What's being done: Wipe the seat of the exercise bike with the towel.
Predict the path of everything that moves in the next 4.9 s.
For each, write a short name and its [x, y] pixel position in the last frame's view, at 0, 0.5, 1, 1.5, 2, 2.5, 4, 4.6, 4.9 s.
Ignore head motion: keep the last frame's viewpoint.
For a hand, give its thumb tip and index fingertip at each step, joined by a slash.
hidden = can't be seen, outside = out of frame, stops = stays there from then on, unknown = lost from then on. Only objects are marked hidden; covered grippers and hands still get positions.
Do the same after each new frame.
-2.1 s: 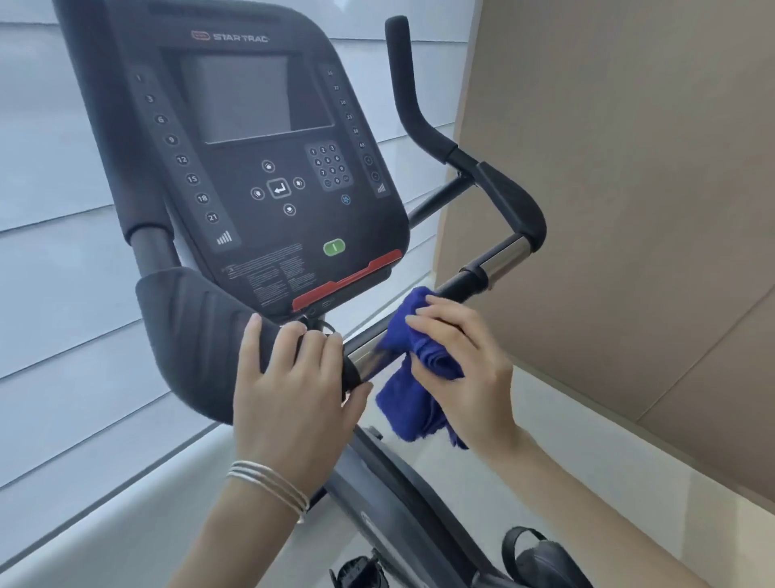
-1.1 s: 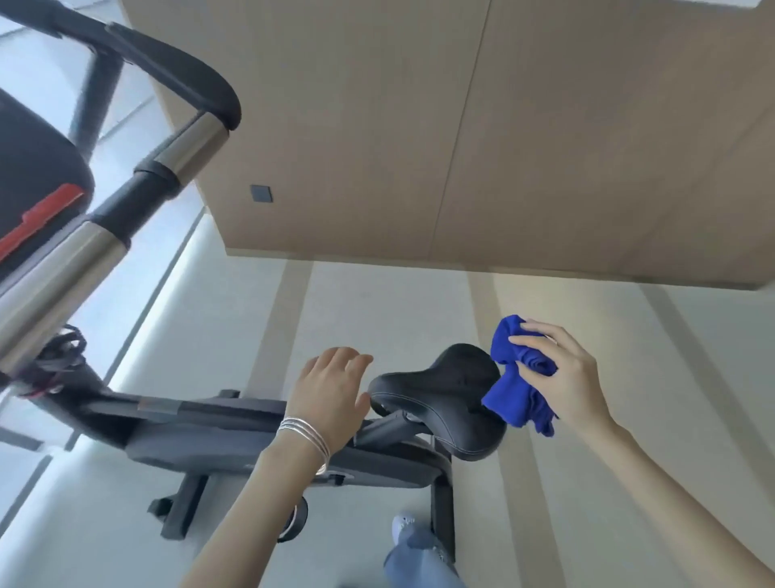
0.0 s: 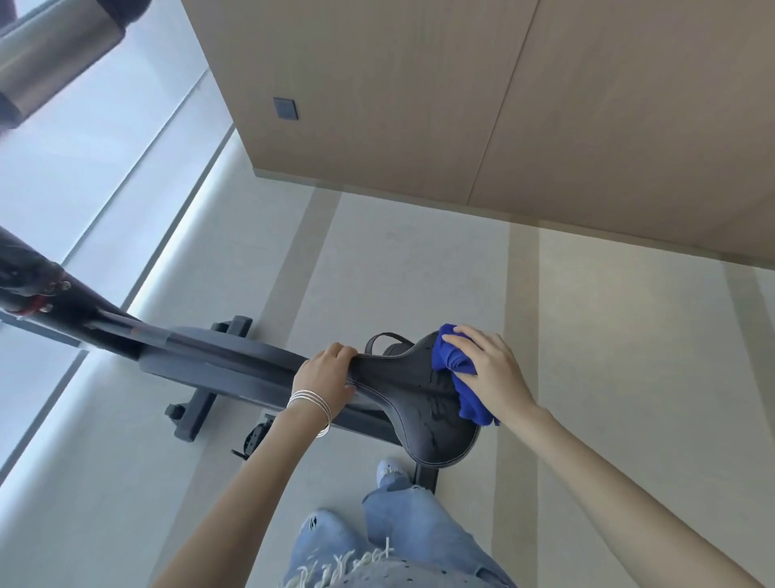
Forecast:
blue towel: [461, 372] [453, 375] [453, 379] [373, 369] [429, 381] [468, 409] [454, 426] [473, 447] [492, 438]
left hand: [352, 380]/[355, 349] [354, 380]/[352, 352] [337, 383]/[351, 347] [311, 408]/[309, 364] [330, 399]/[325, 353] [369, 392]/[359, 344] stops
right hand: [459, 369]/[449, 337] [448, 392]/[431, 354] [450, 384]/[440, 341] [334, 382]/[323, 349] [411, 407]/[391, 379] [467, 426]/[452, 390] [430, 444]/[403, 421] [474, 460]/[444, 450] [510, 436]/[476, 411]

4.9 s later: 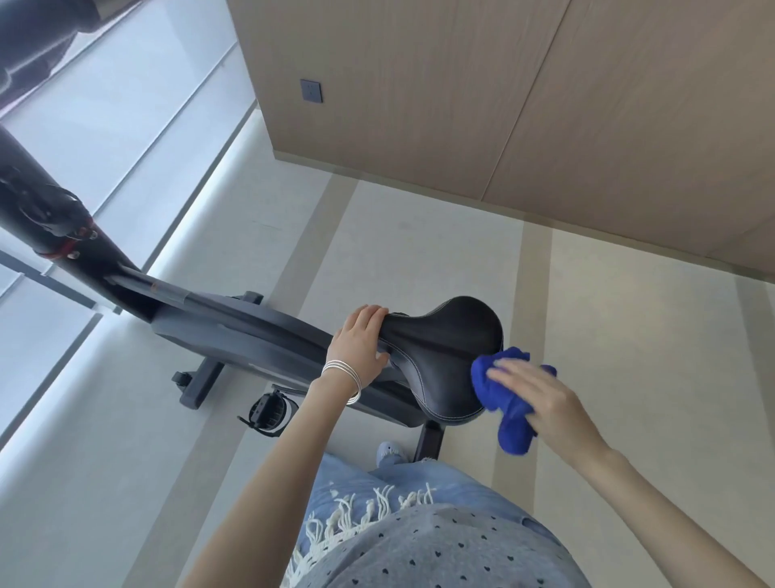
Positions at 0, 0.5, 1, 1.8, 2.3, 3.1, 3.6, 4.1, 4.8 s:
blue towel: [509, 396] [468, 389] [508, 398] [478, 355] [475, 327] [476, 332] [482, 390] [421, 325] [474, 422]
left hand: [386, 348]/[384, 304] [382, 352]/[383, 306] [383, 351]/[384, 304] [386, 351]/[383, 302] [386, 351]/[383, 301] [382, 348]/[384, 303] [369, 352]/[382, 301] [337, 362]/[345, 314] [361, 376]/[387, 336]
right hand: [527, 396]/[495, 369] [438, 421]/[421, 413] [518, 391]/[505, 362] [439, 371]/[448, 333] [423, 312]/[431, 291] [438, 335]/[436, 302] [472, 407]/[452, 370] [391, 326]/[376, 293] [455, 439]/[451, 399]

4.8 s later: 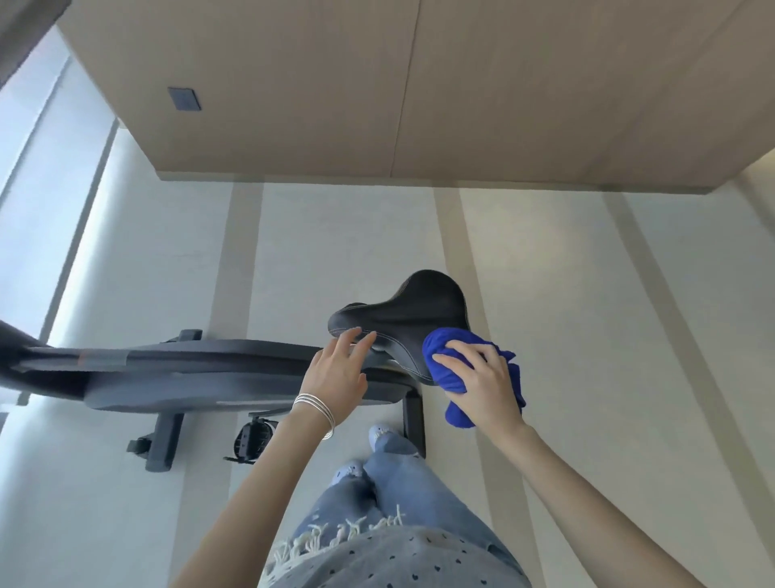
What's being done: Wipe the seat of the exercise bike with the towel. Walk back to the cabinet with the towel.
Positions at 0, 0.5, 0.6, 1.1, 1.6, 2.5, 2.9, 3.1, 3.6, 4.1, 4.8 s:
blue towel: [466, 372] [524, 415] [542, 433] outside outside outside outside outside outside outside outside
left hand: [359, 368]/[370, 326] [435, 388]/[458, 354] [449, 395]/[475, 364] [611, 494]/[653, 478] outside outside outside outside outside outside outside
right hand: [455, 392]/[442, 360] [523, 414]/[526, 375] [540, 426]/[549, 388] outside/[737, 561] outside outside outside outside outside outside outside

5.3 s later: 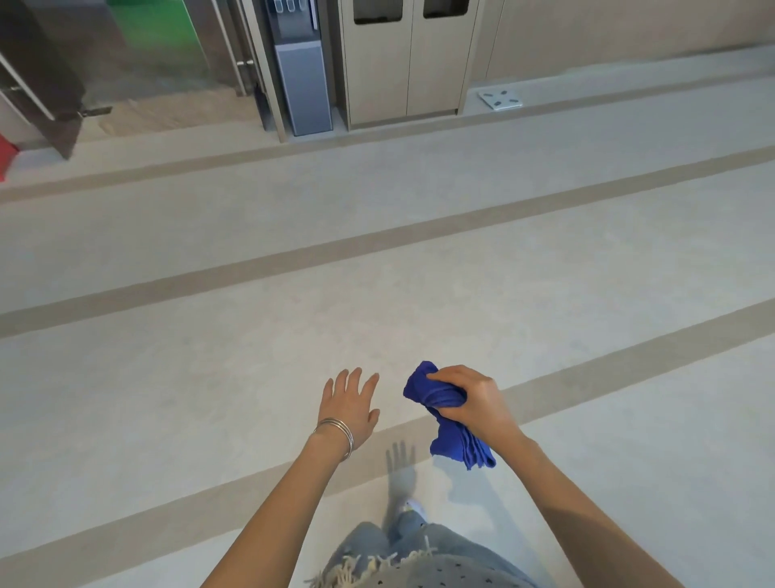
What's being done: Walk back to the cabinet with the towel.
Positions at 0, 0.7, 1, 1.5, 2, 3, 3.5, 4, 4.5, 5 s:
blue towel: [449, 415] [453, 291] [444, 235] [461, 196] [500, 145] [472, 78] [472, 63] [481, 37] [463, 18] [451, 3]
left hand: [375, 404]/[373, 368] [396, 294]/[396, 272] [398, 239]/[400, 220] [414, 212]/[413, 198] [456, 148]/[453, 136] [437, 83]/[437, 74] [439, 72]/[438, 65] [450, 48]/[447, 42] [436, 30]/[433, 24] [425, 13]/[424, 7]
right hand: [439, 405]/[430, 378] [447, 284]/[442, 267] [440, 232]/[436, 216] [457, 194]/[452, 182] [496, 144]/[489, 133] [469, 77]/[466, 68] [469, 63]/[466, 56] [478, 36]/[474, 30] [459, 18]/[456, 13] [449, 2]/outside

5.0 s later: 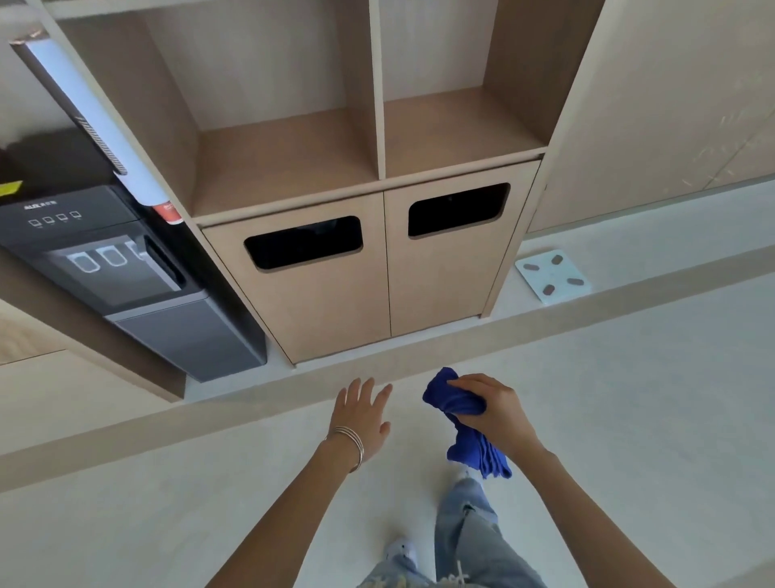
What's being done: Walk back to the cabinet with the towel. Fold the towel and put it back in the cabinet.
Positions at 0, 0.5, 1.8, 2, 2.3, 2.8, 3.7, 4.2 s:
blue towel: [465, 422] [465, 301] [303, 169] [306, 179] [312, 175] [319, 167] [335, 186] [319, 177]
left hand: [387, 416]/[386, 378] [395, 312]/[387, 285] [273, 200]/[264, 176] [270, 195]/[261, 174] [284, 196]/[277, 177] [305, 174]/[301, 158] [316, 178]/[311, 168] [309, 172]/[298, 163]
right hand: [458, 415]/[450, 385] [457, 297]/[445, 279] [294, 164]/[284, 149] [290, 175]/[286, 159] [310, 154]/[310, 149] [331, 155]/[321, 152] [333, 169]/[328, 159] [325, 166]/[318, 155]

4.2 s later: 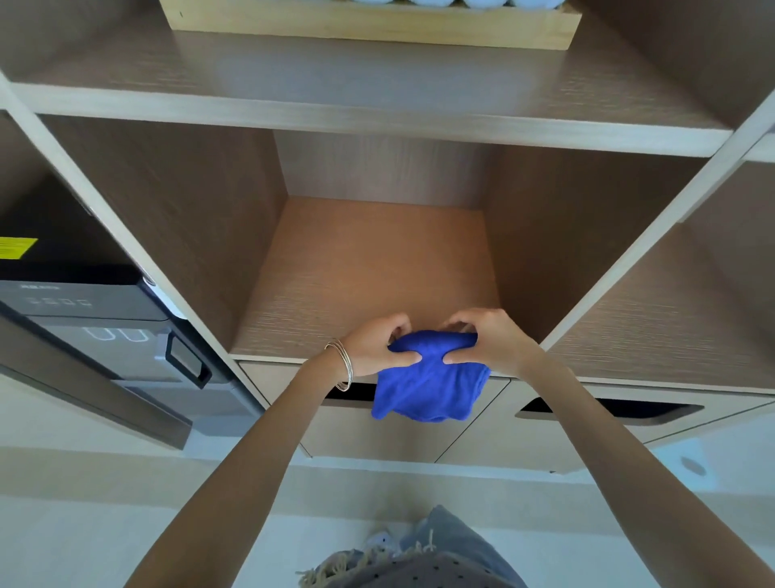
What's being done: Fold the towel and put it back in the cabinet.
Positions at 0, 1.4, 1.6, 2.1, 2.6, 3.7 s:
blue towel: [430, 376] [426, 322] [426, 321] [432, 322] [436, 320] [459, 317]
left hand: [416, 356]/[405, 344] [385, 342]/[403, 304] [384, 341]/[398, 320] [409, 299]/[409, 294] [424, 338]/[424, 307] [447, 349]/[445, 308]
right hand: [444, 360]/[438, 335] [450, 340]/[440, 321] [435, 354]/[429, 327] [456, 308]/[442, 297] [475, 337]/[462, 318] [482, 340]/[478, 304]

